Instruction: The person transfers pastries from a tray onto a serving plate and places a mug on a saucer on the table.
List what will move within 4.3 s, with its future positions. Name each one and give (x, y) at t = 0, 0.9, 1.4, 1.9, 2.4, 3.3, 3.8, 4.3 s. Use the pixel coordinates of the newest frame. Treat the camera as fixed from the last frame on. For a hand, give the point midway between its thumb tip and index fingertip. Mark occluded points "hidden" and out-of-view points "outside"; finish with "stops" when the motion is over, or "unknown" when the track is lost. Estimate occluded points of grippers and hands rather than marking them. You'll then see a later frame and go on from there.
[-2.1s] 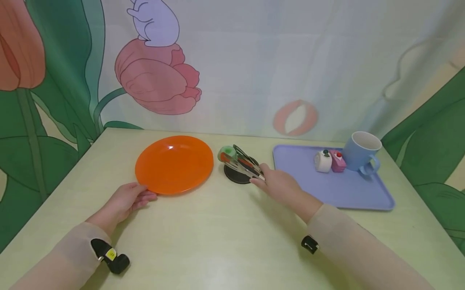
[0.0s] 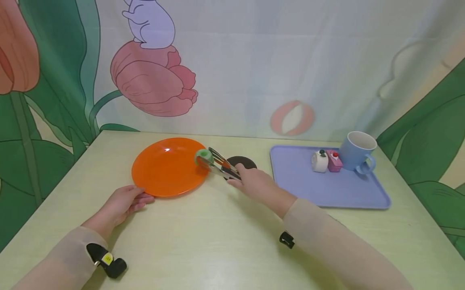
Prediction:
metal tongs: (220, 166) (215, 165) (211, 166) (205, 166) (200, 168) (186, 170) (179, 172) (175, 171)
round green pastry: (203, 157) (198, 156) (194, 158) (188, 158) (183, 161) (169, 164) (163, 165) (160, 165)
right hand: (233, 175) (228, 174) (224, 176) (220, 176) (216, 178) (202, 176) (195, 176) (191, 175)

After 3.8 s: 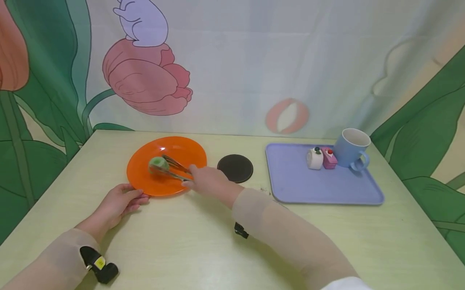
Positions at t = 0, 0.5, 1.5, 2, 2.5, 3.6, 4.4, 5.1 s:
metal tongs: (174, 171) (170, 170) (166, 172) (167, 172) (166, 172) (173, 170) (183, 169) (194, 169)
right hand: (191, 175) (187, 174) (183, 178) (183, 179) (183, 178) (191, 173) (201, 176) (211, 177)

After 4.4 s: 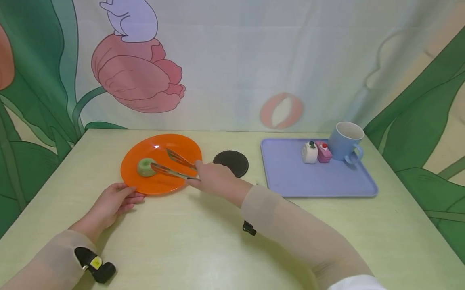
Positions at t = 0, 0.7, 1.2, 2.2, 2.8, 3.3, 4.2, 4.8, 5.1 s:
metal tongs: (177, 167) (189, 166) (201, 166) (220, 165) (230, 164) (236, 164) (253, 166) (267, 165) (272, 165)
right hand: (195, 174) (206, 174) (217, 174) (233, 172) (242, 170) (248, 174) (262, 177) (274, 174) (277, 175)

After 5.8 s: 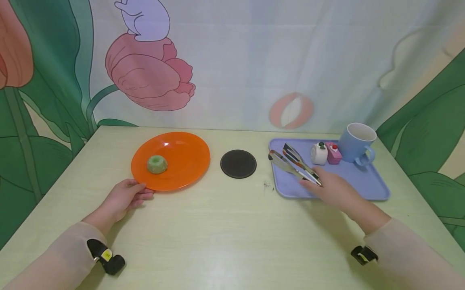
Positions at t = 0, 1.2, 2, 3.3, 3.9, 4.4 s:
metal tongs: (295, 166) (317, 168) (331, 167) stops
right hand: (299, 173) (319, 174) (333, 173) (335, 175) (332, 172) (332, 172)

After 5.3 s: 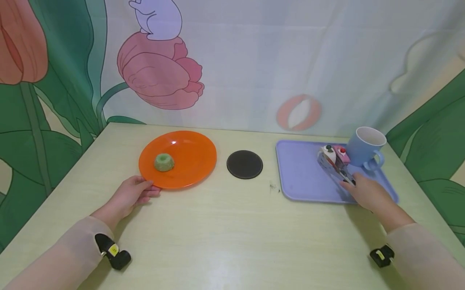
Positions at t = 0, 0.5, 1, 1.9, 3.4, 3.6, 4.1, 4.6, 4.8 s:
metal tongs: (339, 169) (339, 169) (335, 169) (330, 169) (320, 168) (318, 167) (314, 166) (304, 164) (301, 163)
white cake roll with berry topping: (328, 155) (327, 154) (323, 154) (317, 154) (307, 154) (305, 153) (302, 152) (292, 150) (289, 149)
right hand: (336, 177) (336, 178) (335, 177) (329, 180) (321, 182) (319, 181) (316, 179) (308, 177) (304, 177)

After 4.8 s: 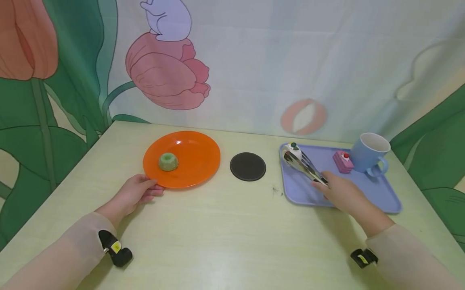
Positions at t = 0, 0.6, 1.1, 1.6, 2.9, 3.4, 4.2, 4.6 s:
metal tongs: (304, 166) (295, 164) (289, 163) (281, 162) (269, 160) (265, 160) (258, 159) (255, 159)
white cake roll with berry topping: (293, 152) (282, 151) (275, 149) (269, 149) (256, 148) (252, 148) (246, 147) (243, 147)
right hand: (308, 180) (300, 175) (293, 171) (288, 171) (278, 168) unknown

